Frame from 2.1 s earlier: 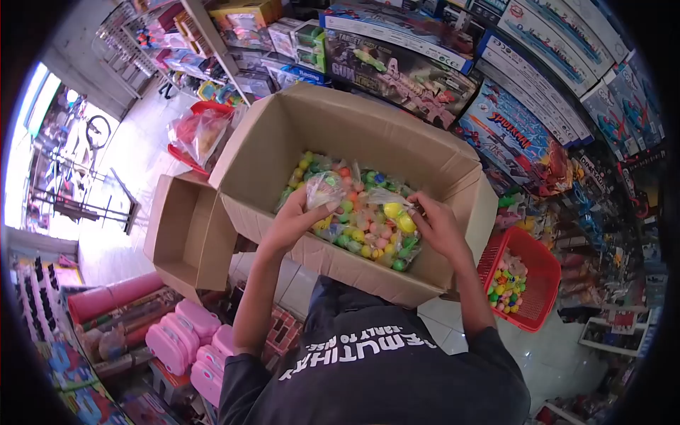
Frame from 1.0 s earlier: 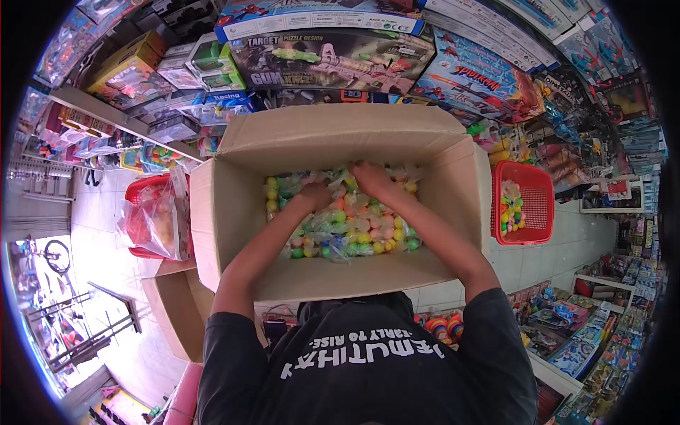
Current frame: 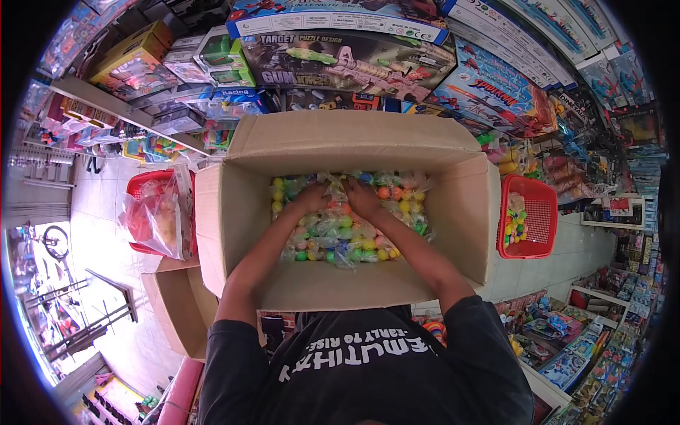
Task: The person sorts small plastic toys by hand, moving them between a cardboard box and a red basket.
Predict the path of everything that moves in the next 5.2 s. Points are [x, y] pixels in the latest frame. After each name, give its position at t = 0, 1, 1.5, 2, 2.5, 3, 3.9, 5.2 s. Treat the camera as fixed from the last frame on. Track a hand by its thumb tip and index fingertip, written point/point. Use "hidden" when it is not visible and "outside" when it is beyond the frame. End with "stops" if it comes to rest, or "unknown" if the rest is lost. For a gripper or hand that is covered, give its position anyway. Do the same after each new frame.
clear bag of yellow balls: [336, 191] [313, 202] [313, 202] [313, 202] [313, 202] [313, 202] [313, 202] hidden
left hand: [330, 198]/[327, 181] [312, 245]/[299, 233] [293, 266]/[306, 251] [310, 268]/[319, 252] [306, 265]/[314, 252] [310, 265]/[317, 253] [309, 263]/[313, 250] [389, 305]/[390, 300]
right hand: [353, 197]/[346, 183] [331, 224]/[328, 220] [330, 265]/[322, 265] [337, 255]/[330, 251] [332, 259]/[319, 252] [331, 266]/[321, 258] [341, 268]/[325, 252] [419, 302]/[413, 300]

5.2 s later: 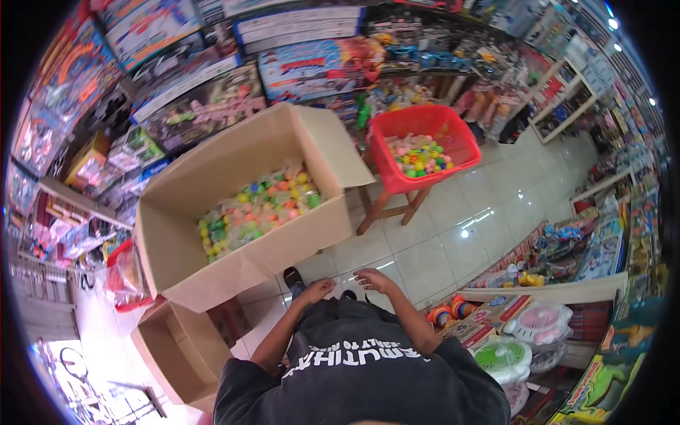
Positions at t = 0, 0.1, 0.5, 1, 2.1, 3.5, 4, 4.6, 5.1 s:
left hand: [332, 289]/[334, 286] [335, 282]/[335, 279] [345, 272]/[343, 269] [387, 223]/[387, 222] [433, 149]/[432, 144] [429, 140]/[425, 140] [414, 141]/[416, 148] stops
right hand: [358, 273]/[355, 275] [375, 278]/[374, 280] [401, 289]/[401, 291] [412, 259]/[412, 262] [436, 149]/[434, 147] [430, 125]/[425, 129] [426, 164]/[419, 154] [431, 149]/[425, 146] [428, 155]/[423, 156]

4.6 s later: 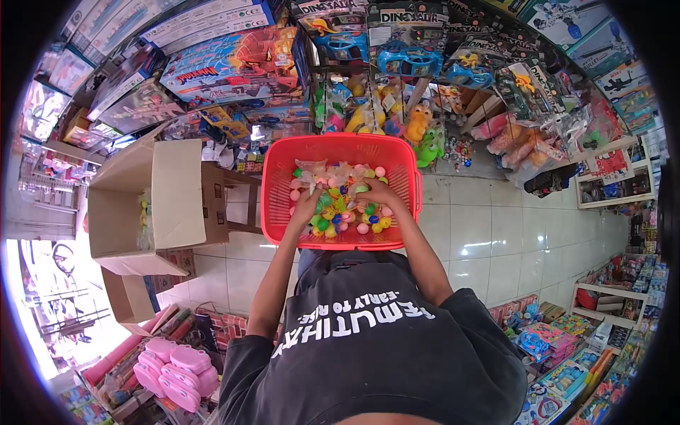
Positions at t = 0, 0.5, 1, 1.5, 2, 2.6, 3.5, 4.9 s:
clear bag of green balls: [320, 221] [320, 221] [320, 221] [308, 210] [305, 206] [305, 207] [308, 206] [217, 307]
clear bag of yellow balls: hidden hidden hidden hidden hidden [364, 191] [375, 200] [203, 310]
left hand: [319, 185]/[327, 190] [321, 186]/[328, 189] [303, 184]/[310, 187] [292, 187]/[300, 191] [296, 186]/[304, 191] [299, 189]/[306, 193] [304, 190]/[311, 192] [194, 296]/[213, 290]
right hand: [357, 196]/[359, 185] [353, 200]/[351, 197] [338, 228]/[335, 229] [327, 214]/[316, 203] [337, 228]/[327, 223] [351, 236]/[344, 223] [377, 207]/[374, 189] [209, 314]/[193, 300]

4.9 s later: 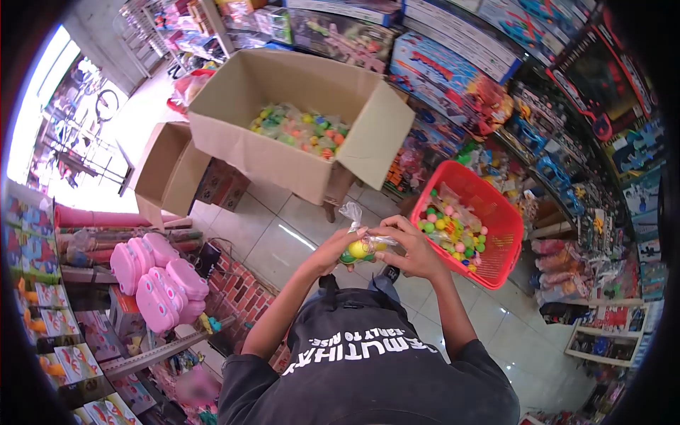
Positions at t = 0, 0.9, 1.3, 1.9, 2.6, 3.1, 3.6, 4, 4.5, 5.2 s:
clear bag of green balls: [352, 254] [233, 195] [203, 118] [203, 81] [205, 78] [216, 79] [241, 87] [263, 105] [269, 125] [266, 133]
clear bag of yellow balls: [365, 248] [253, 180] [258, 103] [253, 116] [254, 142] [259, 145] [259, 145] [256, 141] [256, 135] [256, 135]
left hand: [363, 229]/[372, 236] [226, 178]/[237, 178] [198, 105]/[206, 103] [201, 71]/[208, 71] [204, 68]/[212, 68] [217, 68]/[224, 69] [241, 82]/[248, 81] [265, 101]/[269, 100] [266, 125]/[270, 124] [266, 136]/[274, 135]
right hand: [382, 255]/[374, 232] [259, 173]/[261, 167] [267, 98]/[267, 94] [258, 114]/[259, 113] [261, 147]/[262, 144] [260, 153]/[264, 149] [274, 139]/[275, 135] [266, 148]/[269, 143] [259, 148]/[263, 142] [266, 145]/[263, 138]

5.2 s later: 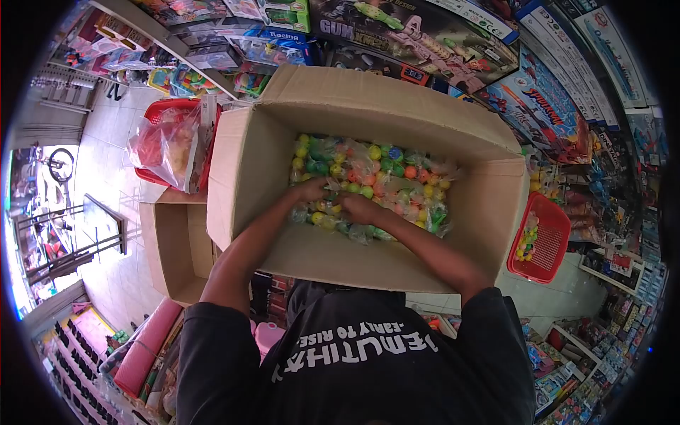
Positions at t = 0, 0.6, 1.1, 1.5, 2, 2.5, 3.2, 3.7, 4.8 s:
left hand: [332, 196]/[338, 188] [319, 193]/[333, 180] [322, 204]/[324, 187] [330, 217]/[316, 213] [327, 212]/[317, 214] [320, 209]/[320, 188] [307, 204]/[316, 189] [336, 254]/[343, 233] [336, 279]/[333, 277]
right hand: [345, 216]/[333, 205] [340, 200]/[334, 181] [342, 202]/[335, 187] [344, 205]/[337, 189] [342, 210]/[332, 194] [340, 203]/[333, 193] [345, 202]/[341, 187] [390, 240]/[385, 222] [412, 306]/[410, 305]

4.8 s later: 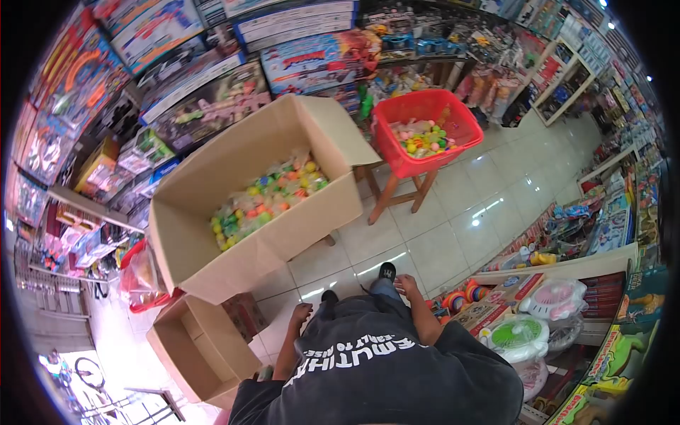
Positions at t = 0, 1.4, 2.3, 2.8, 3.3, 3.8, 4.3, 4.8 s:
clear bag of yellow balls: hidden hidden [416, 157] [424, 148] [414, 145] [409, 130] [403, 120] [398, 127]
left hand: [312, 303]/[313, 305] [436, 148]/[434, 142] [409, 152]/[410, 147] [427, 156]/[415, 148] [424, 154]/[408, 141] [415, 132]/[404, 126] [410, 122]/[401, 121] [406, 128]/[397, 129]
right hand: [396, 275]/[395, 277] [470, 137]/[463, 140] [423, 156]/[419, 150] [429, 144]/[426, 148] [426, 144]/[424, 148] [427, 156]/[425, 160] [409, 166]/[401, 165] [409, 164]/[406, 164]

